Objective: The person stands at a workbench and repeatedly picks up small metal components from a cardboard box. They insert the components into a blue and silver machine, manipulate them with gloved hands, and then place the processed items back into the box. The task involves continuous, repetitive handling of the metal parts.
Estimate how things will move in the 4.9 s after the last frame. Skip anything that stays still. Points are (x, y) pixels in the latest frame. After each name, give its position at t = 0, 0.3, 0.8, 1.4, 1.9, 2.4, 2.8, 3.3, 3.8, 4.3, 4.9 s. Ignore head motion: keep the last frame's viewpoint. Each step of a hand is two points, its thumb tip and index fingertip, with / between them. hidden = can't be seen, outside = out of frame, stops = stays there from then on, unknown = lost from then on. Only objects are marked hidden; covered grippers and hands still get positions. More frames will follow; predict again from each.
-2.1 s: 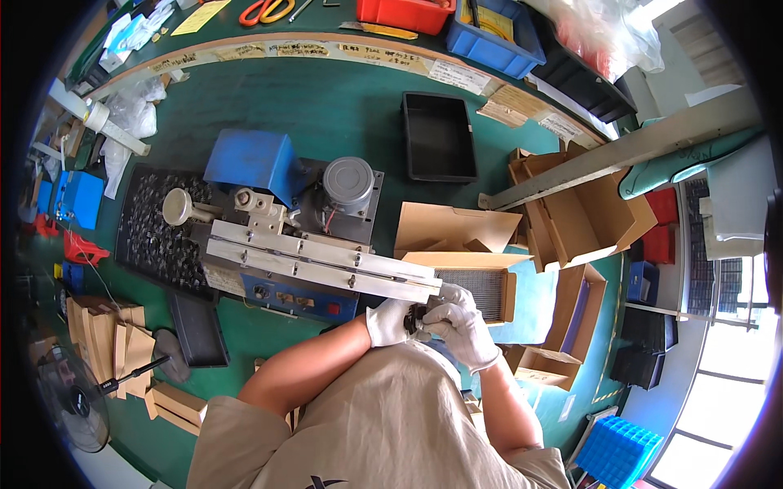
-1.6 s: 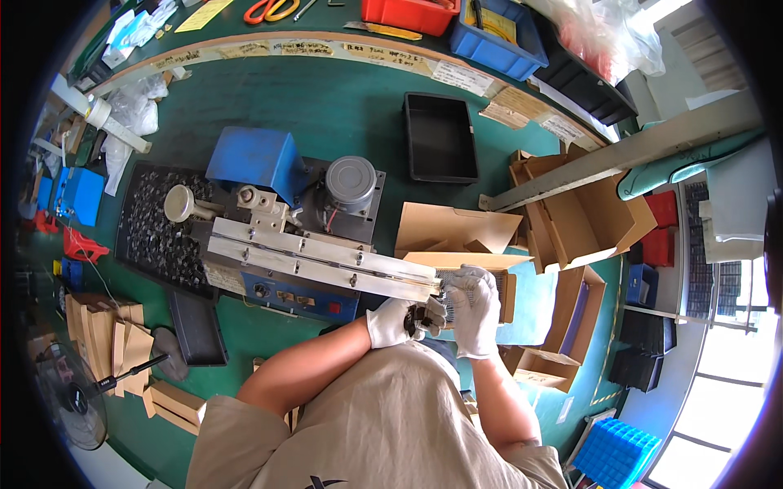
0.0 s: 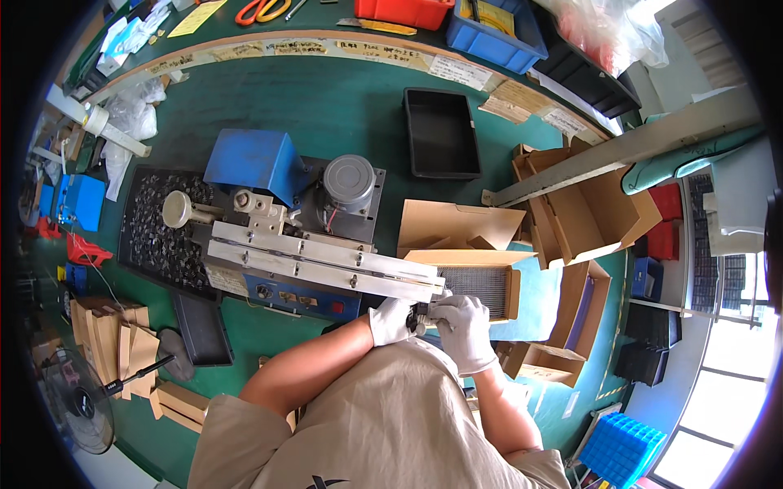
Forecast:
left hand: (426, 285)/(441, 294) (437, 292)/(451, 301) (425, 283)/(448, 291) (425, 296)/(443, 301) (424, 283)/(448, 295) (431, 289)/(445, 298) (426, 288)/(443, 299) (425, 290)/(442, 300) (438, 302)/(449, 313) (438, 299)/(442, 309) (429, 292)/(434, 304)
right hand: (442, 322)/(436, 317) (441, 325)/(437, 318) (456, 293)/(453, 278) (432, 322)/(434, 304) (453, 302)/(457, 296) (462, 297)/(466, 294) (452, 287)/(455, 282) (444, 307)/(451, 293) (443, 320)/(450, 311) (442, 313)/(436, 298) (438, 314)/(434, 299)

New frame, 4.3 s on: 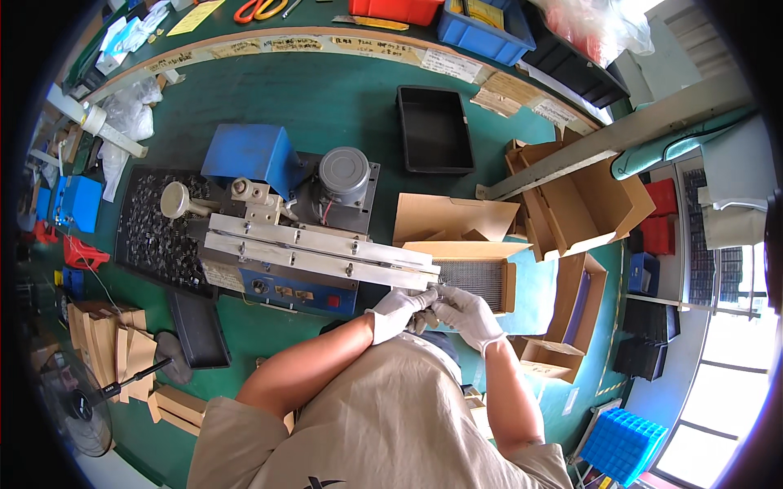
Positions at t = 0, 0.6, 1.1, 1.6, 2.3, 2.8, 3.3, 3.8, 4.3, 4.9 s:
bunch of small black metal-leaded components: (417, 319) (412, 317) (413, 313) (413, 312) (414, 316) (411, 313) (409, 311) (419, 312) (412, 304) (415, 312)
left hand: (434, 290)/(439, 301) (425, 283)/(431, 296) (428, 284)/(437, 294) (417, 281)/(432, 298) (426, 284)/(438, 302) (421, 283)/(437, 296) (419, 282)/(437, 287) (433, 284)/(443, 303) (422, 278)/(437, 285) (430, 293)/(439, 300)
right hand: (438, 303)/(432, 290) (434, 305)/(430, 291) (450, 279)/(446, 264) (438, 296)/(445, 277) (444, 296)/(446, 288) (436, 283)/(440, 262) (424, 314)/(421, 296) (448, 295)/(449, 288) (440, 281)/(437, 265) (437, 300)/(437, 290)

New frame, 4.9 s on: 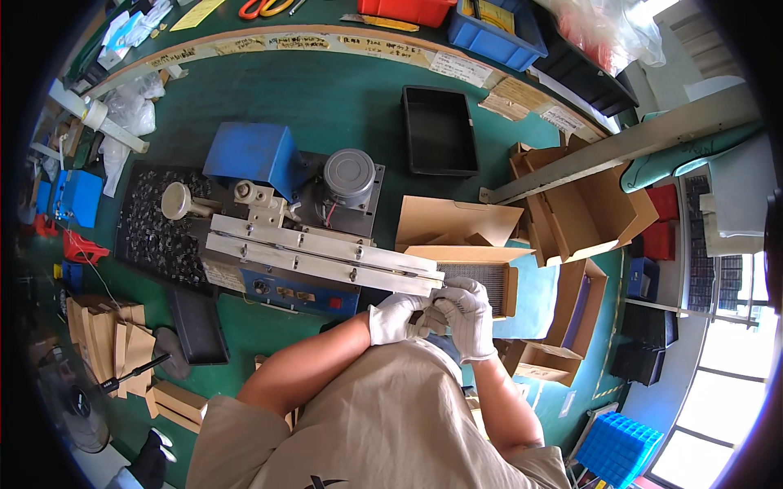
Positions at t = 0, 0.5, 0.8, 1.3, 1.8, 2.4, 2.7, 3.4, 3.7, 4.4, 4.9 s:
left hand: (433, 297)/(442, 304) (421, 277)/(438, 287) (421, 273)/(437, 280) (420, 277)/(438, 283) (423, 276)/(442, 282) (429, 298)/(437, 297) (431, 304)/(443, 291) (419, 286)/(439, 296) (403, 291)/(415, 297) (392, 321)/(390, 314) (392, 322)/(392, 316)
right hand: (440, 305)/(440, 295) (459, 282)/(451, 267) (453, 285)/(445, 269) (440, 303)/(447, 291) (448, 302)/(453, 294) (439, 284)/(439, 275) (427, 320)/(429, 299) (444, 282)/(442, 269) (467, 270)/(477, 245) (394, 292)/(395, 270) (401, 300)/(403, 290)

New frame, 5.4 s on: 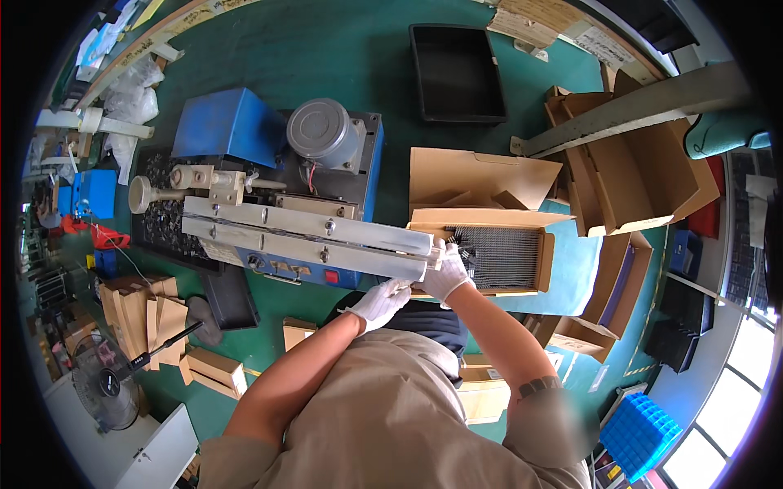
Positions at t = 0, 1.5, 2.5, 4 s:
bunch of small black metal-leaded components: (464, 254) (464, 254) (443, 256) (452, 273)
left hand: (407, 292)/(412, 288) (405, 295)/(408, 285) (415, 266)/(425, 271) (441, 244)/(459, 258)
right hand: (421, 279)/(426, 257) (425, 261)/(425, 259) (449, 250)/(452, 244) (487, 287)/(487, 266)

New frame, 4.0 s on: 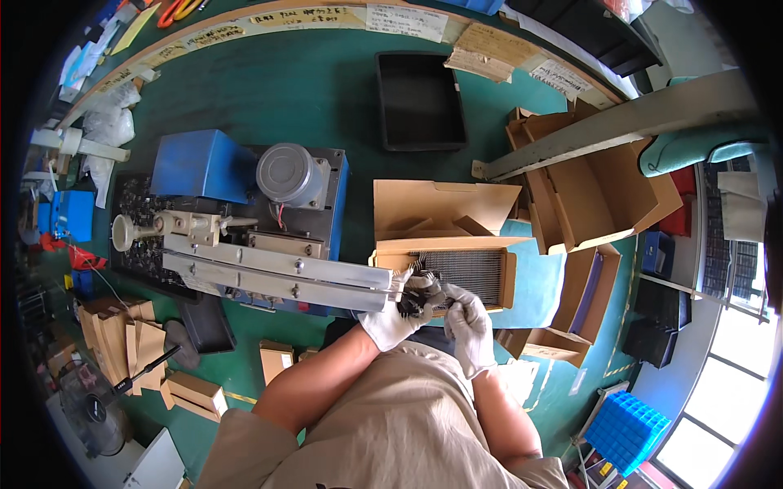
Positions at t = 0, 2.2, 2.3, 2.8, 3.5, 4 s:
bunch of small black metal-leaded components: (417, 297) (390, 322) (390, 322) (393, 319) (393, 317) (393, 308)
left hand: (405, 270)/(422, 284) (398, 298)/(416, 314) (400, 298)/(416, 315) (401, 293)/(416, 313) (403, 295)/(423, 305) (399, 282)/(413, 299)
right hand: (450, 310)/(449, 290) (431, 301)/(433, 302) (431, 302)/(434, 301) (426, 290)/(414, 268) (392, 351)/(387, 342) (429, 298)/(432, 287)

